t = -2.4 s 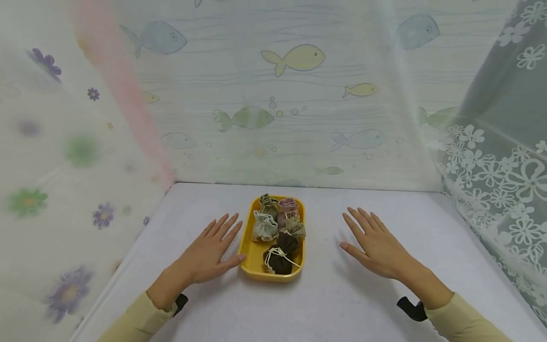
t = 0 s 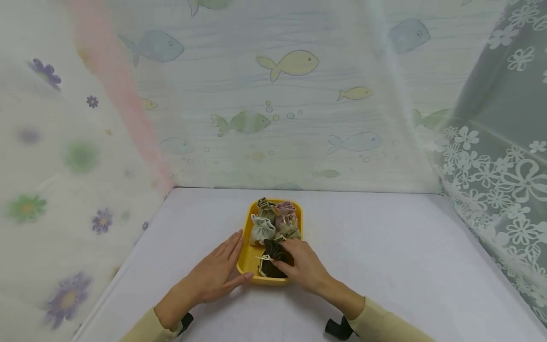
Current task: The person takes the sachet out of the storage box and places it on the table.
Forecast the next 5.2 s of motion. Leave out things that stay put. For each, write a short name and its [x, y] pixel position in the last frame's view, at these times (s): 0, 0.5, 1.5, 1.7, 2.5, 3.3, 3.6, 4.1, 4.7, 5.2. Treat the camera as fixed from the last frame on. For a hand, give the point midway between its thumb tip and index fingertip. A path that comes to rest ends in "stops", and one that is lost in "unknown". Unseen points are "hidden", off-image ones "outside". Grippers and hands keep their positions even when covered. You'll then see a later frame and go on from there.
dark brown sachet: [275, 259] [280, 253] [316, 223] [322, 218] [345, 200] [363, 206] [361, 208] [365, 211] stops
right hand: [272, 258] [276, 248] [314, 219] [322, 214] [346, 196] [363, 198] [364, 201] [371, 207] [344, 218] [316, 224]

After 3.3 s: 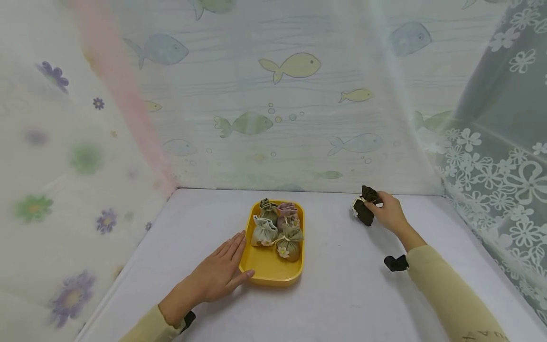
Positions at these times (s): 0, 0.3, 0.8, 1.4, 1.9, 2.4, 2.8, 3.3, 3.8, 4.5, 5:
beige sachet with flower: [289, 243] [289, 243] [289, 243] [289, 243] [289, 243] [289, 243] [289, 243] [290, 247] [289, 239] [325, 202] [336, 201]
right hand: [365, 199] [366, 202] [373, 209] [346, 219] [318, 225] [298, 231] [289, 234] [287, 233] [290, 226] [325, 189] [339, 188]

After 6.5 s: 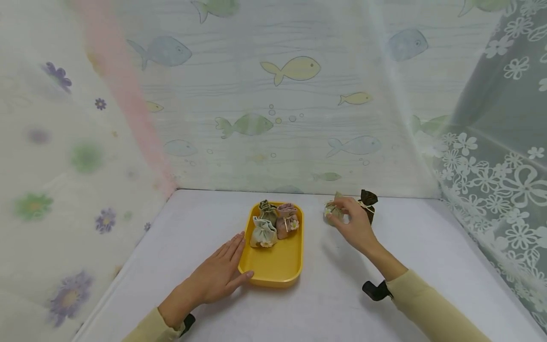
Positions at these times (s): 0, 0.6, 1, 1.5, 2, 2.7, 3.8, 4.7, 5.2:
white sachet: [264, 234] [264, 234] [264, 234] [264, 234] [265, 237] [274, 231] [345, 217] [364, 224] [365, 227]
right hand: [326, 210] [298, 223] [280, 231] [267, 230] [264, 235] [275, 230] [351, 216] [367, 220] [369, 219]

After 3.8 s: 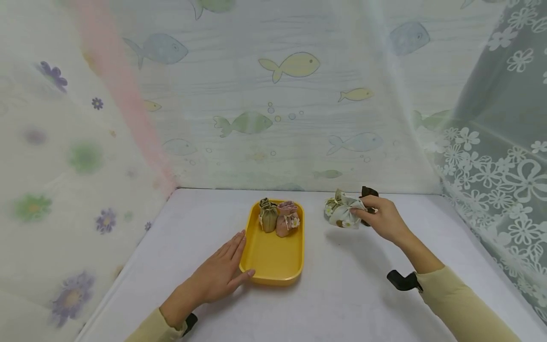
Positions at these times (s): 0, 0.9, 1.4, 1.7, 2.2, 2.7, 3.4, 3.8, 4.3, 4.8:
white sachet: [345, 215] [365, 223] [367, 226] [372, 224] stops
right hand: [352, 213] [368, 217] [370, 217] [374, 214] [362, 209] [327, 214] [294, 212] [287, 213] [286, 217] [290, 215]

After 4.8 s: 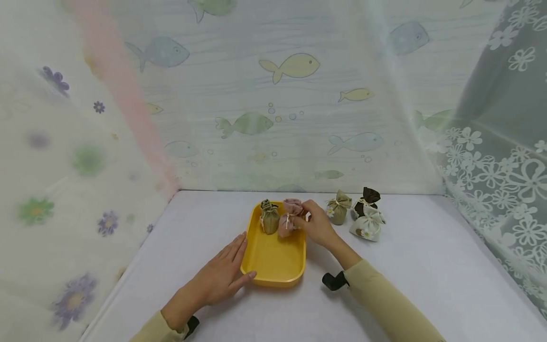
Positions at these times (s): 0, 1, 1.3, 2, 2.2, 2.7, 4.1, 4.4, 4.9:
pink sachet: [290, 219] [323, 213] [331, 217] [334, 220] stops
olive green sachet: [269, 218] [269, 218] [269, 218] [269, 218] [269, 218] [269, 218] [270, 220] [272, 222] [282, 214]
right hand: [291, 216] [325, 211] [332, 214] [336, 219] [339, 219] [328, 223] [272, 215] [274, 219] [285, 211]

